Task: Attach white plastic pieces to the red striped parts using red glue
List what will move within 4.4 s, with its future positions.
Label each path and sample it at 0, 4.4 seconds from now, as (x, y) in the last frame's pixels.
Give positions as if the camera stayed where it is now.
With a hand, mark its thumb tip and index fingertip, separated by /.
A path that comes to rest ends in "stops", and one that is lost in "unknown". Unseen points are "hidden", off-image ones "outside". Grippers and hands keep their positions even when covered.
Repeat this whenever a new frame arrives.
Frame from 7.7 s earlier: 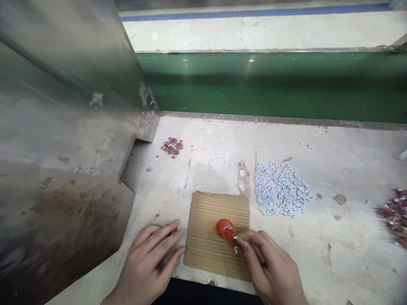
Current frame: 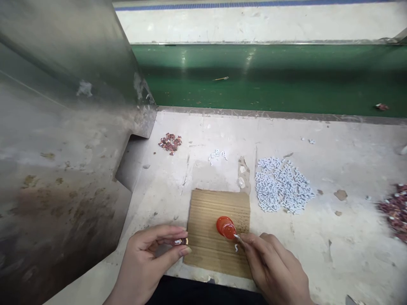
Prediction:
red striped part: (181, 241) (337, 87)
right hand: (247, 242)/(239, 236) (315, 210)/(306, 212)

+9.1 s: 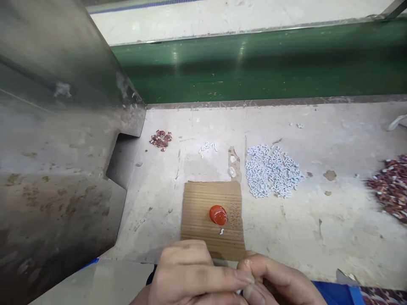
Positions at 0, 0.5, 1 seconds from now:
left hand: outside/(251, 282) outside (193, 268)/(199, 248)

